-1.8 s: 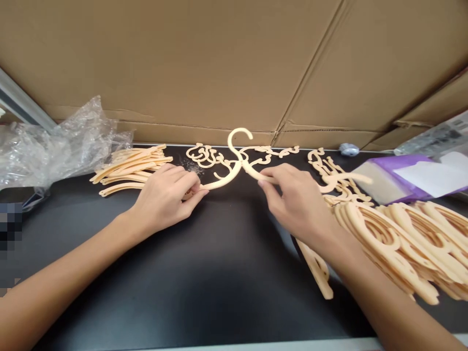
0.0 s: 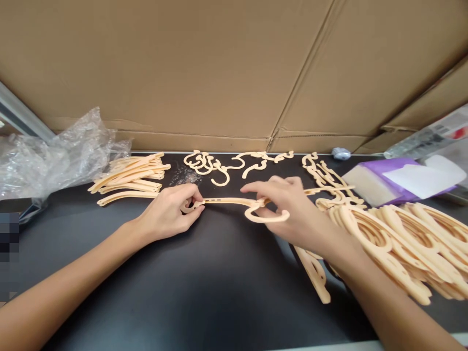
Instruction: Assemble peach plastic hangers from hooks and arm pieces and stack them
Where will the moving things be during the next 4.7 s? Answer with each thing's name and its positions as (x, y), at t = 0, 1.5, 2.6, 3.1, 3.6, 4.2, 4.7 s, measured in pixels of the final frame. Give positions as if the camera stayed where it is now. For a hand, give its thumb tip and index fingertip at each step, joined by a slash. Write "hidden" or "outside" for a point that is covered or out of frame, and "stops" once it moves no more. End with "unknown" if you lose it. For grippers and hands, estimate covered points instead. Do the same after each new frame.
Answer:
peach folding plastic hanger: (257, 204) (263, 207) (265, 199) (267, 199) (268, 196) (267, 196) (269, 191)
left hand: (200, 205)/(197, 206) (207, 211)/(213, 211) (208, 206)/(215, 209) (207, 204)/(213, 207) (204, 206)/(214, 206) (206, 204)/(216, 206) (211, 211)/(218, 202)
right hand: (259, 205)/(240, 197) (254, 206)/(245, 212) (251, 200)/(243, 205) (251, 200)/(250, 212) (252, 197)/(249, 207) (252, 195)/(250, 204) (256, 191)/(262, 208)

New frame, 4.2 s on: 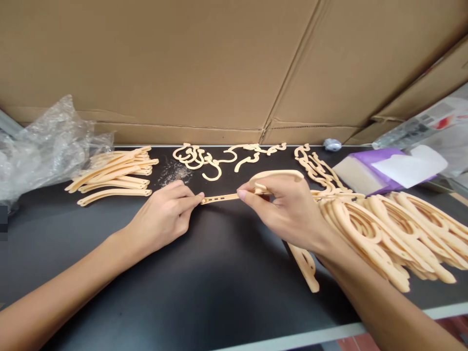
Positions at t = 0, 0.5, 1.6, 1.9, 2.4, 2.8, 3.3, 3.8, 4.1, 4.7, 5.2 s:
peach folding plastic hanger: (259, 190) (261, 185) (278, 185) (279, 184) (265, 189) (275, 181) (229, 208) (188, 150) (214, 170) (234, 164) (223, 178)
small peach hanger end piece: hidden hidden hidden hidden (186, 196) (156, 178) (100, 219) hidden hidden hidden hidden
left hand: (197, 200)/(207, 202) (202, 207)/(209, 199) (199, 210)/(214, 202) (202, 204)/(208, 203) (195, 200)/(194, 199) (204, 214)/(214, 212) (216, 203)/(221, 214) (168, 164)/(177, 171) (187, 174)/(191, 188) (166, 155)/(152, 139) (198, 204)/(205, 191)
right hand: (243, 190)/(242, 200) (248, 186)/(254, 203) (257, 187)/(262, 202) (257, 186)/(262, 203) (248, 188)/(246, 204) (253, 180)/(246, 190) (230, 208)/(219, 209) (260, 157)/(248, 174) (251, 169)/(250, 170) (237, 193)/(271, 208) (236, 198)/(257, 212)

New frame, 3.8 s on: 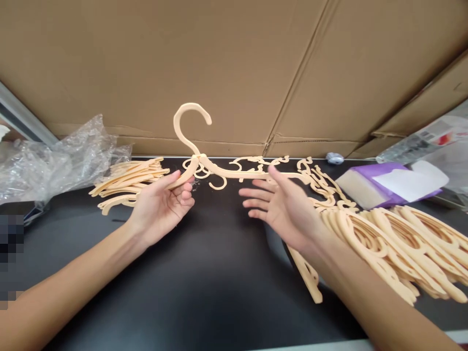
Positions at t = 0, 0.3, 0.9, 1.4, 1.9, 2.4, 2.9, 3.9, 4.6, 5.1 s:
peach folding plastic hanger: (199, 161) (221, 179) (239, 174) (228, 186) (220, 213) (219, 224) (220, 232) (227, 224) (238, 225) (329, 244)
left hand: (181, 173)/(188, 179) (197, 182)/(200, 194) (180, 164)/(169, 151) (205, 210)/(212, 198) (203, 198)/(199, 200) (189, 191)/(183, 198) (203, 210)/(191, 213) (214, 238)/(224, 229) (215, 237)/(228, 217) (216, 225)/(222, 212)
right hand: (263, 168)/(253, 184) (254, 178)/(254, 179) (241, 200)/(274, 215) (240, 206)/(261, 220) (240, 231)/(259, 236) (247, 223)/(238, 211) (252, 220)/(240, 220) (238, 240)/(235, 227) (243, 239)/(247, 223) (326, 256)/(355, 261)

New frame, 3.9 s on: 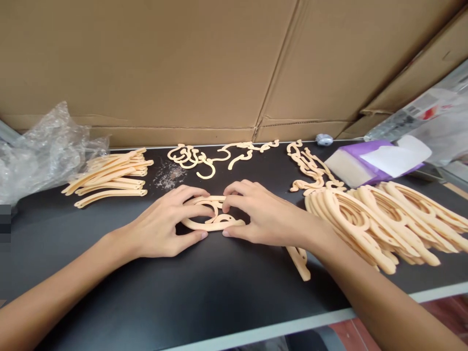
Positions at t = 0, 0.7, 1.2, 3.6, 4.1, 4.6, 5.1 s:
peach folding plastic hanger: (216, 214) (228, 214) (316, 227) (297, 222) stops
curved peach hanger arm: (110, 194) (110, 194) (110, 194) (114, 196) (137, 203) (166, 212) (176, 198)
left hand: (202, 230)/(213, 219) (204, 228)/(216, 207) (203, 217)/(209, 202) (137, 187)/(143, 187) unknown
right hand: (227, 229)/(223, 217) (232, 228)/(235, 211) (312, 237)/(339, 240) unknown

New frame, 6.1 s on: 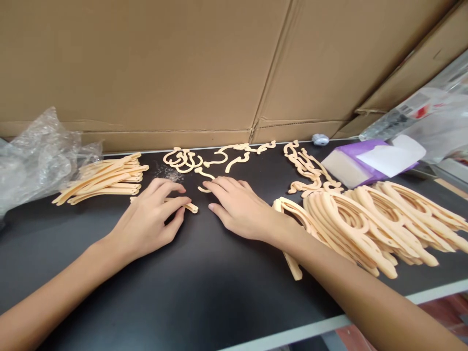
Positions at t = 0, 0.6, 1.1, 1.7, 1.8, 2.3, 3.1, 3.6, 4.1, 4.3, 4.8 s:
peach plastic hook: (207, 182) (213, 190) (234, 198) (227, 207) (226, 208) (223, 209) (220, 207) (225, 204) (223, 205) (223, 201) (225, 199)
curved peach hanger arm: (165, 201) (174, 202) (168, 214) (166, 219) (167, 219) (168, 220) (168, 216) stops
left hand: (184, 208)/(191, 203) (188, 211)/(202, 205) (190, 216)/(199, 211) (185, 216)/(195, 217) (186, 217)/(195, 218) (190, 219)/(193, 217) (194, 220)/(196, 220) (195, 220)/(197, 223) (191, 220)/(197, 224) (192, 222)/(197, 227) (197, 223)/(199, 227)
right hand: (211, 203)/(202, 188) (226, 183)/(219, 185) (226, 176)/(217, 177) (212, 199)/(206, 192) (211, 196)/(210, 193) (210, 201)/(210, 205) (211, 219)/(209, 215) (214, 216)/(212, 213) (210, 221)/(213, 211) (210, 216)/(215, 212) (215, 220)/(215, 204)

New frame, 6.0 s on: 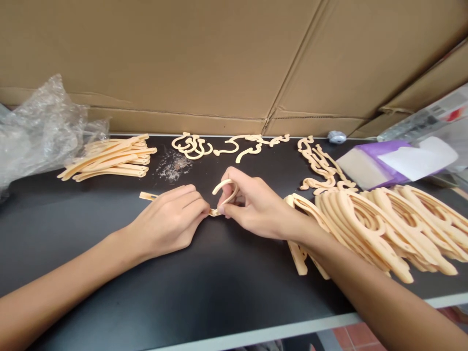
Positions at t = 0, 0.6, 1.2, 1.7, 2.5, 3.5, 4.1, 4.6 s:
peach plastic hook: (230, 192) (213, 194) (215, 195) (217, 181) (223, 179) (216, 182) (208, 183) (208, 183)
curved peach hanger arm: (178, 203) (173, 201) (171, 202) (168, 202) (169, 200) (167, 204) stops
small peach hanger end piece: (248, 152) (248, 152) (248, 152) (248, 152) (220, 193) (245, 168) stops
curved peach hanger arm: hidden hidden hidden hidden hidden hidden (112, 172) (150, 167)
left hand: (207, 210)/(206, 217) (206, 208)/(203, 217) (208, 209)/(210, 206) (202, 198)/(200, 202) (204, 201)/(208, 198) (200, 194)/(201, 189) (131, 165)/(132, 172) (173, 167)/(172, 168)
right hand: (225, 208)/(225, 199) (229, 208)/(232, 205) (225, 210)/(225, 205) (242, 174)/(236, 164) (233, 187)/(232, 185) (241, 185)/(237, 183) (239, 192)/(233, 189) (234, 190)/(230, 182)

